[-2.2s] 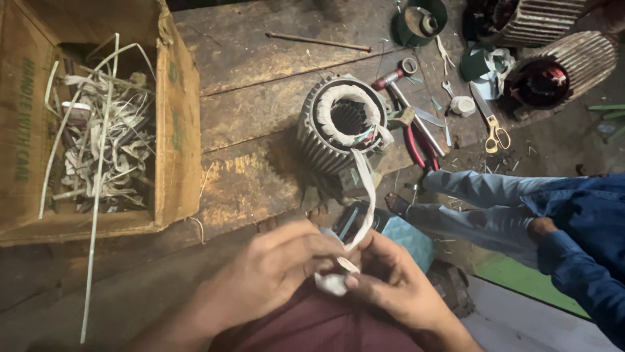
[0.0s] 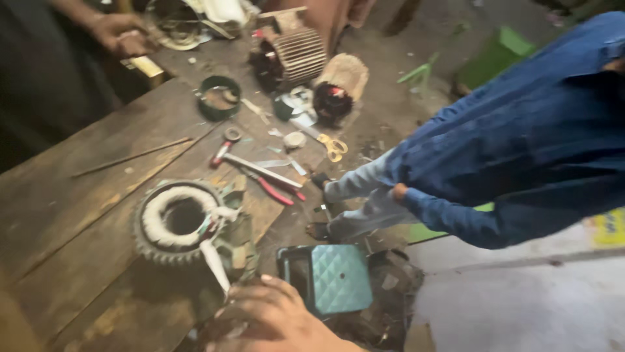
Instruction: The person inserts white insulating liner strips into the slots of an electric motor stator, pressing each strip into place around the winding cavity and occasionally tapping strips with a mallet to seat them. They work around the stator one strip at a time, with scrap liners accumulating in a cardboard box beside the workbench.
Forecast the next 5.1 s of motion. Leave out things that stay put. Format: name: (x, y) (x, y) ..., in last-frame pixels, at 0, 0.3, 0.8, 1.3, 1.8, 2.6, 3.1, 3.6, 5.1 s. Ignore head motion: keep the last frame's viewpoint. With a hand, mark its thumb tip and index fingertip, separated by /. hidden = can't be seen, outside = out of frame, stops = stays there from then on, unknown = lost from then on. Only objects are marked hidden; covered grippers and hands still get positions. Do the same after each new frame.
long white insulating strip: (217, 269) (239, 280) (277, 270) (214, 242) (219, 247) (229, 226) (200, 216) (223, 217) (219, 233)
thin orange wire needle: hidden (230, 343) (231, 304) (232, 272) (233, 246) (210, 234) (196, 227) hidden hidden
left hand: outside/(218, 342) outside/(203, 347) (208, 289)/(203, 259) (200, 250)/(193, 240) (220, 261)/(214, 249) (215, 249)/(210, 239) (196, 234)/(185, 222) (198, 238)/(194, 225) (217, 245)/(210, 234)
right hand: outside/(230, 343) outside/(228, 329) (354, 300)/(349, 299) (239, 256)/(231, 233) (237, 262)/(219, 237) (248, 220)/(225, 219) (211, 214)/(196, 207) (244, 173)/(237, 168) (212, 208)/(187, 214)

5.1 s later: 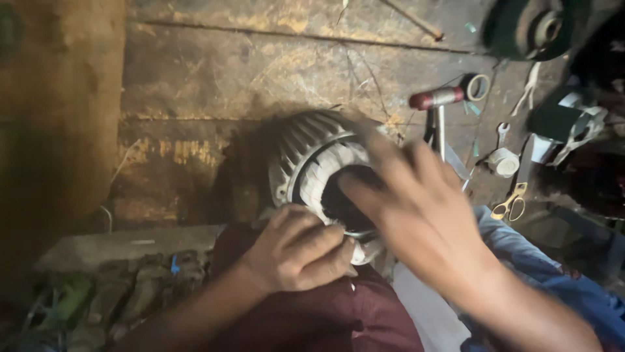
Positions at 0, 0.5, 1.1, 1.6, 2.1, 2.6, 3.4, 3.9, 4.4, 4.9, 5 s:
finned motor stator with white wrapped winding: (330, 176) (345, 175) (345, 172) (345, 186) (346, 181) (342, 187) (342, 187) (339, 182) (337, 183) stops
long white insulating strip: (357, 252) (389, 209) (365, 251) (385, 262) (355, 247) (346, 318) (312, 225) (311, 233) (306, 240) (302, 250) (302, 251)
red-headed mallet with metal handle: (440, 127) (440, 127) (440, 127) (440, 127) (440, 127) (440, 127) (488, 156) (393, 245) (510, 157) (405, 203) (416, 197)
thin orange wire needle: hidden hidden (393, 293) (417, 338) outside outside (309, 259) (302, 260) (280, 266) (272, 274) (275, 273)
left hand: (341, 253)/(350, 247) (356, 214)/(345, 207) (365, 199)/(344, 186) (350, 232)/(344, 207) (359, 226)/(343, 218) (340, 282)/(330, 270) (285, 200)/(293, 212) (288, 207)/(298, 215) (282, 217)/(289, 231) (285, 229)/(297, 224) (284, 228)/(299, 220)
right hand: (381, 212)/(353, 184) (362, 229)/(388, 219) (403, 280)/(399, 271) (404, 308)/(398, 316) (335, 286)/(343, 284) outside (492, 203)/(502, 172) (433, 288)/(414, 257) (468, 237)/(459, 219) (438, 269)/(416, 221) (417, 260)/(410, 210)

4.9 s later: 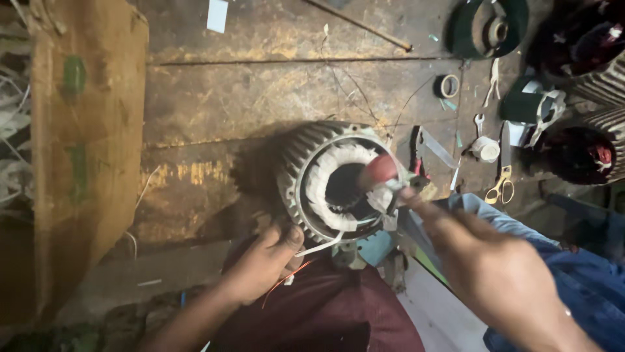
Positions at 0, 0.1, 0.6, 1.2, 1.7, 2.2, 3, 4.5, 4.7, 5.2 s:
finned motor stator with white wrapped winding: (338, 182) (338, 181) (339, 174) (337, 167) (348, 174) stops
long white insulating strip: (316, 248) (316, 249) (314, 231) (303, 209) (287, 254) (383, 265) (358, 261) (385, 233) (371, 214) (417, 238)
red-headed mallet with metal handle: (402, 191) (410, 181) (460, 125) (424, 137) stops
left hand: (298, 229)/(308, 227) (298, 228)/(310, 222) (295, 215)/(296, 208) (279, 191)/(260, 162) (285, 271)/(281, 262) (314, 279)/(311, 260) (343, 268)/(347, 254) (333, 234)/(344, 227) (330, 218)/(345, 199) (346, 213)/(353, 209)
right hand: (441, 244)/(414, 203) (421, 235)/(407, 191) (460, 165)/(463, 137) (410, 171)/(398, 162) (412, 236)/(399, 214) (390, 242)/(380, 247) (354, 257)/(363, 248) (377, 229)/(378, 216) (373, 218)/(368, 199) (474, 253)/(479, 243)

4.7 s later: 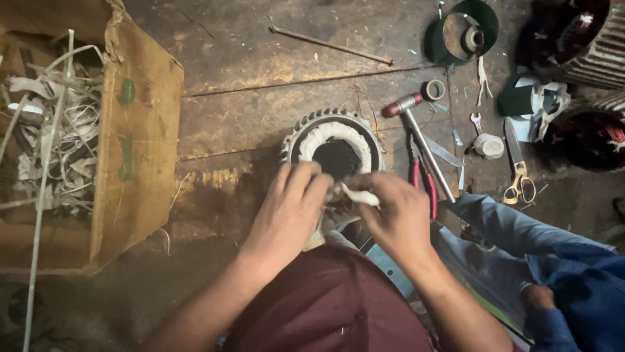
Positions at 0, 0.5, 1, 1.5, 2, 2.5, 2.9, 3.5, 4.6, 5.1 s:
long white insulating strip: (358, 196) (408, 219) (444, 211) (359, 187) (363, 208) (362, 195) (352, 205) (353, 181) (350, 220) (354, 225)
left hand: (320, 199)/(328, 178) (335, 195)/(338, 188) (333, 193)/(339, 184) (336, 201)/(347, 188) (341, 207)/(342, 211) (342, 208)/(335, 222) (339, 215)/(341, 194) (342, 181)/(334, 169) (350, 198)/(333, 187) (333, 226)/(352, 211)
right hand: (365, 203)/(357, 184) (466, 227)/(466, 214) (504, 248)/(512, 216) (379, 188)/(372, 174) (411, 198)/(408, 175) (390, 203)/(380, 178) (365, 174)/(346, 154) (343, 209)/(356, 194) (359, 243)/(360, 242) (358, 243)/(360, 229)

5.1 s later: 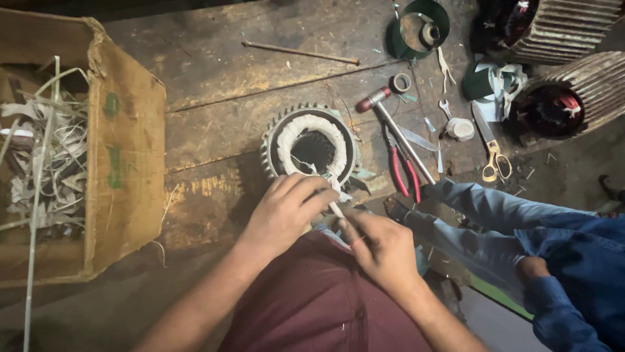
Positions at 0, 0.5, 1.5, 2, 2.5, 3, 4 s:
long white insulating strip: (336, 209) (329, 219) (303, 203) (310, 201) (312, 208) (310, 209) (304, 212)
red-headed mallet with metal handle: (394, 130) (394, 130) (391, 113) (397, 141) (366, 160) (387, 126) (404, 139)
left hand: (316, 212)/(332, 195) (341, 249)/(330, 242) (318, 214)/(297, 199) (314, 208)/(302, 215) (313, 216)/(303, 221) (309, 215)/(299, 224) (296, 229)/(296, 214)
right hand: (342, 226)/(342, 213) (344, 247)/(339, 224) (402, 128)/(407, 113) (431, 180)/(406, 151) (396, 191)/(391, 183) (406, 163)/(394, 128) (371, 191)/(368, 184)

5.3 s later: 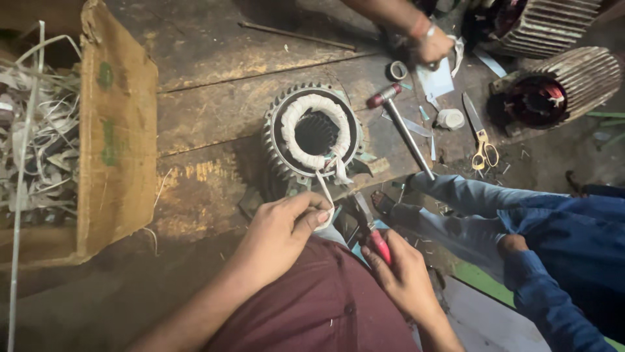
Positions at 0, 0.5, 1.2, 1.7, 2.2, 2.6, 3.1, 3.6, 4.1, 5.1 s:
long white insulating strip: (327, 200) (329, 197) (329, 245) (334, 238) (341, 225) (362, 209) (355, 189) (348, 213) (338, 203) (330, 198)
red-handled pliers: (372, 233) (368, 239) (372, 291) (379, 296) (413, 176) (399, 155) stops
thin orange wire needle: hidden hidden hidden hidden (312, 295) (337, 286) (347, 221) (341, 265) hidden hidden
left hand: (321, 212)/(324, 205) (332, 210)/(329, 204) (319, 280)/(325, 272) (322, 276)/(325, 273) (325, 244)/(316, 242) (357, 232)/(338, 228) (332, 220)/(314, 220) (318, 182)/(332, 177) (336, 190)/(346, 172) (315, 195)/(320, 180)
right hand: (366, 251)/(378, 245) (368, 255)/(383, 239) (382, 317)/(386, 280) (383, 321)/(391, 285) (402, 183)/(418, 162) (416, 185)/(408, 163) (363, 234)/(367, 220) (362, 274)/(350, 257) (373, 226)/(370, 212) (345, 213)/(343, 197)

